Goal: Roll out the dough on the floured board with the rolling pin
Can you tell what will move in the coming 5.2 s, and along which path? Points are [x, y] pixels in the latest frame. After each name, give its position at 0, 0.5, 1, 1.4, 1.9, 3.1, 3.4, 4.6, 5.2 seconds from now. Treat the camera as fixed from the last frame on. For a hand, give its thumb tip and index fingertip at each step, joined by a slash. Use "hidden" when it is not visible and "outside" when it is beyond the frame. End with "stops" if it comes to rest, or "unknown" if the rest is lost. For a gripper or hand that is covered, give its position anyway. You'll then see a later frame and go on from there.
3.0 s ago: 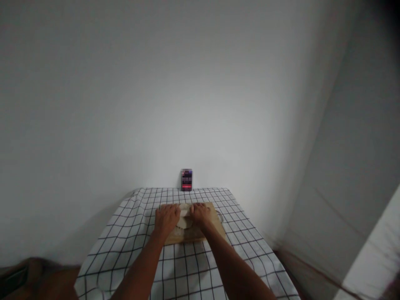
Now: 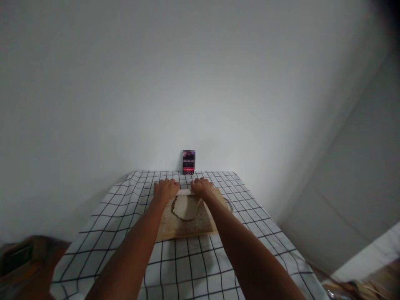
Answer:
wooden rolling pin: [185, 193] [182, 203] [192, 197] [193, 194] [195, 196] [194, 195] [195, 199] [191, 197] [192, 207]
left hand: [175, 183]/[173, 185] [176, 206]/[175, 201] [185, 198]/[185, 193] [186, 187]/[186, 183] [185, 190]/[184, 190] [187, 185]/[184, 183] [188, 191]/[188, 191] [185, 185]/[187, 185] [183, 196]/[185, 190]
right hand: [193, 181]/[195, 184] [191, 202]/[196, 197] [203, 192]/[208, 198] [202, 181]/[202, 186] [205, 188]/[204, 191] [202, 184]/[201, 185] [205, 192]/[203, 193] [200, 184]/[200, 187] [202, 206]/[203, 197]

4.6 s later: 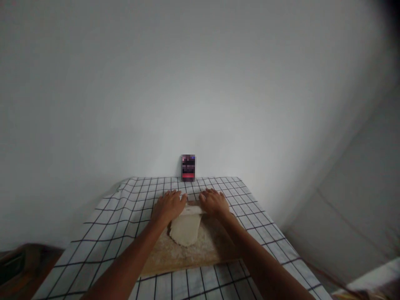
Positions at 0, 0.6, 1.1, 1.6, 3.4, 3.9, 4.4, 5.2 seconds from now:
wooden rolling pin: [191, 210] [192, 224] [192, 207] [192, 205] [191, 205] [202, 192] [201, 192] [201, 188]
flat sheet of dough: [186, 227] [188, 224] [187, 226] [186, 226] [185, 228] [188, 224] [192, 220] [193, 217]
left hand: [185, 197]/[186, 195] [182, 211]/[185, 202] [184, 197]/[183, 195] unknown
right hand: [201, 195]/[201, 198] [205, 225]/[205, 212] [199, 190]/[198, 193] [199, 190]/[199, 194] [204, 209]/[203, 206] [209, 198]/[212, 201] [205, 201]/[210, 203] [205, 198]/[208, 199]

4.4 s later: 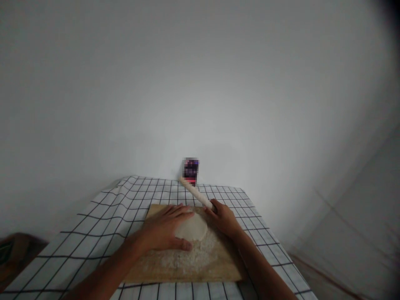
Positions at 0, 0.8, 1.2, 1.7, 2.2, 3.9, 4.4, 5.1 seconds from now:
wooden rolling pin: [201, 197] [202, 193] [198, 194] [198, 194] [197, 195] [196, 194] [198, 197] [192, 229]
flat sheet of dough: [188, 227] [190, 224] [190, 224] [190, 222] [191, 223] [192, 219] [184, 223] [189, 222]
left hand: [189, 253]/[193, 214] [189, 240]/[193, 229] [193, 234]/[194, 232] [195, 227]/[195, 230] [194, 233]/[197, 230] [195, 229]/[196, 230] unknown
right hand: [204, 208]/[209, 211] [205, 205]/[208, 206] [203, 206]/[206, 207] [203, 207]/[206, 207] [202, 207]/[205, 206] [201, 207]/[205, 204] [201, 209]/[206, 210] [201, 226]/[218, 239]

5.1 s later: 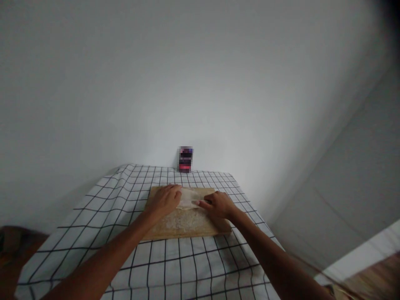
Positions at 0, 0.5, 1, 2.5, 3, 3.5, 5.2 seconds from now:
right hand: [197, 200]/[210, 210] [200, 183]/[200, 188] [204, 191]/[202, 192] [205, 193]/[203, 195] [205, 196]/[202, 196] [203, 189]/[200, 191] [199, 195]/[198, 198]

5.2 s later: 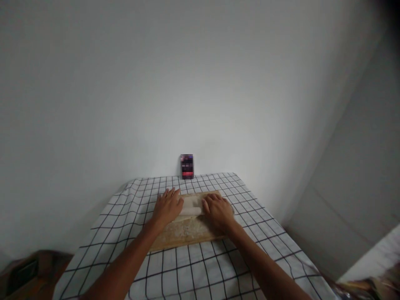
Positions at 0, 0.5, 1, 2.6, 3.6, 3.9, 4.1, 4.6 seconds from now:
wooden rolling pin: [192, 211] [193, 210] [191, 213] [184, 218] [178, 226] [190, 207] [195, 211] [196, 208]
left hand: [180, 200]/[179, 192] [181, 205]/[181, 196] [178, 205]/[182, 202] [171, 201]/[176, 195] [166, 210]/[171, 201] [142, 210]/[151, 201] [145, 214]/[152, 209] [146, 215]/[154, 213]
right hand: [203, 200]/[204, 203] [204, 202]/[202, 201] [202, 201]/[202, 203] [192, 216]/[195, 218] [189, 234]/[186, 223] [200, 222]/[202, 224] [207, 222]/[206, 217] [208, 231]/[201, 214]

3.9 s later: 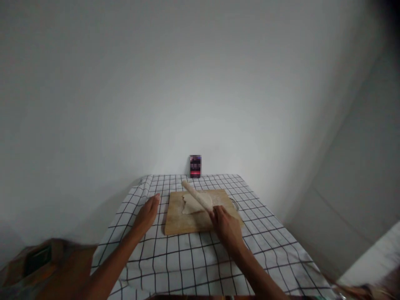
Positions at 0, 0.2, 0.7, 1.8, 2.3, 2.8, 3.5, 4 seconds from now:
wooden rolling pin: [201, 200] [205, 204] [206, 201] [226, 203] [238, 201] [221, 195] [203, 202] [202, 201]
flat sheet of dough: [196, 204] [196, 204] [196, 204] [206, 204] [203, 205] [199, 206] stops
left hand: [159, 200]/[164, 193] [161, 204]/[166, 200] [162, 205]/[167, 204] [209, 207]/[206, 198] [214, 210]/[211, 199] [183, 181]/[187, 179] [193, 188]/[190, 189] [190, 187]/[190, 192]
right hand: [209, 212]/[211, 215] [216, 213]/[214, 210] [217, 220]/[210, 207] [233, 221]/[230, 215] [239, 219]/[237, 226] [231, 197]/[234, 214] [209, 185]/[211, 189] [210, 187]/[211, 193]

